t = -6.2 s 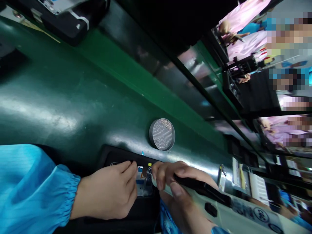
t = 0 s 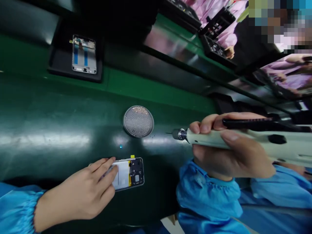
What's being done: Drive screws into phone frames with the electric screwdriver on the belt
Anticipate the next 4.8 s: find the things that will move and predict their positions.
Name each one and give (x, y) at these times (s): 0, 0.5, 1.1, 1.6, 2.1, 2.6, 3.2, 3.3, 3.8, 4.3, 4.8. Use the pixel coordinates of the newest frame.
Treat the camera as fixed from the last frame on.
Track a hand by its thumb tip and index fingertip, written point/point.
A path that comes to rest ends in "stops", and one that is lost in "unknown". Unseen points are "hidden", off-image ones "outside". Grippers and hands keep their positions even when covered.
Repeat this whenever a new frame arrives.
pale green electric screwdriver: (253, 143) (238, 133) (234, 127) (238, 120) (233, 125) stops
phone with battery and black board cover: (118, 174) (117, 179) (119, 178) (121, 174) (124, 180) stops
left hand: (112, 190)/(109, 185) (108, 197)/(108, 187) (115, 194)/(115, 176) (119, 186)/(121, 170) (123, 191)/(123, 175) (123, 151)/(128, 151) (136, 151)/(136, 153) (139, 158)/(139, 159) (116, 177)/(118, 173) (126, 182)/(129, 164) (126, 182)/(128, 166)
right hand: (222, 133)/(232, 119) (213, 127)/(222, 113) (209, 117)/(217, 109) (220, 134)/(236, 128) (145, 163)/(142, 165) (145, 156)/(142, 153) (145, 155)/(142, 158) (145, 158)/(143, 161) (147, 170)/(142, 168) (146, 171)/(139, 167) (141, 163)/(140, 168)

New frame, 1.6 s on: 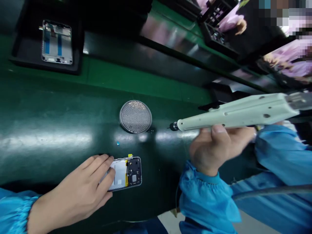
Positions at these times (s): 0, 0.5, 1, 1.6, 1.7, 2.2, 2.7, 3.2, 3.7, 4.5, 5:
pale green electric screwdriver: (239, 113) (233, 118) stops
phone with battery and black board cover: (115, 174) (118, 181) (116, 179) stops
left hand: (113, 187)/(114, 170) (116, 192)/(117, 175) (117, 150)/(122, 150) (129, 150)/(130, 152) (132, 158)/(132, 158) (109, 178)/(111, 174) (120, 183)/(123, 164) (120, 183)/(122, 165) (118, 182)/(120, 168) (124, 195)/(127, 168) (112, 186)/(124, 166)
right hand: (218, 129)/(236, 121) (140, 162)/(137, 163) (140, 155)/(137, 152) (139, 154)/(137, 157) (139, 157)/(138, 160) (142, 170)/(136, 168) (141, 170)/(134, 166) (136, 161)/(135, 167) (135, 163)/(143, 169) (165, 160)/(169, 160) (153, 164)/(157, 152)

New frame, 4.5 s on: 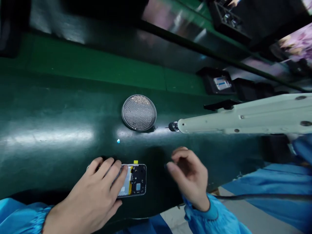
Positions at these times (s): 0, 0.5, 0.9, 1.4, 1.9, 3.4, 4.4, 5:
pale green electric screwdriver: (249, 118) (249, 118) (261, 109) hidden (175, 59) hidden hidden (175, 69)
phone with battery and black board cover: (117, 180) (116, 178) (122, 159) (123, 159) (123, 160) (119, 162) (121, 161) (122, 160)
left hand: (125, 195)/(127, 168) (113, 187)/(124, 165) (121, 167)/(129, 147) (128, 168)/(130, 146) (130, 171)/(130, 146) (123, 174)/(123, 152) stops
right hand: (167, 159)/(171, 159) (154, 163)/(159, 151) (205, 103)/(211, 91) (154, 77)/(157, 59) (141, 87)/(149, 75) (129, 141)/(128, 122) (147, 130)/(146, 107) (146, 89)/(151, 79)

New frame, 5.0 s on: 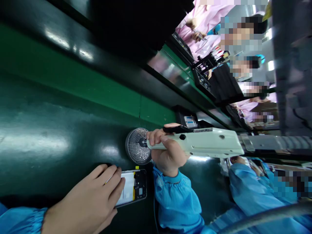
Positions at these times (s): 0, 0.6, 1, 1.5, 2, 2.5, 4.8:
pale green electric screwdriver: (195, 142) (194, 143) (227, 202) (215, 192) (211, 193) (213, 192) (219, 198)
left hand: (122, 207)/(124, 180) (122, 206)/(124, 180) (127, 203)/(132, 172) (127, 202)/(131, 171) (128, 203)/(132, 172) (127, 203)/(129, 171) (130, 205)/(136, 176)
right hand: (163, 135)/(168, 130) (163, 135)/(168, 129) (182, 184)/(189, 169) (175, 178)/(181, 166) (168, 178)/(175, 170) (170, 178)/(178, 168) (229, 198)/(215, 190)

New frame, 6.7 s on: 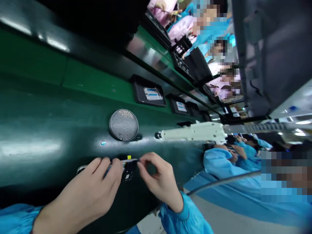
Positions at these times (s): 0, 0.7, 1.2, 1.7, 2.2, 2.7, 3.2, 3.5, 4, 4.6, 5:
pale green electric screwdriver: (193, 133) (193, 133) (193, 133) (193, 133) (193, 133) (193, 133) (193, 133) (193, 133) (193, 133) (187, 144) (211, 157)
phone with battery and black board cover: (108, 171) (106, 176) (106, 176) (106, 175) (106, 176) (104, 175) (101, 174) (99, 174) (102, 172) (105, 171) (107, 169)
left hand: (110, 179)/(123, 164) (111, 183)/(122, 166) (113, 185)/(123, 166) (114, 185)/(123, 167) (115, 183)/(122, 165) (111, 177)/(118, 163) (101, 178)/(115, 163) (99, 178)/(112, 159) unknown
right hand: (142, 165)/(141, 165) (133, 165)/(128, 165) (134, 163)/(128, 165) (132, 162)/(130, 168) (130, 161)/(131, 167) (133, 165)/(138, 169) (137, 152)/(139, 156) (138, 148)/(137, 151) (146, 152)/(143, 156) (160, 142)/(164, 129) (186, 155)/(192, 132)

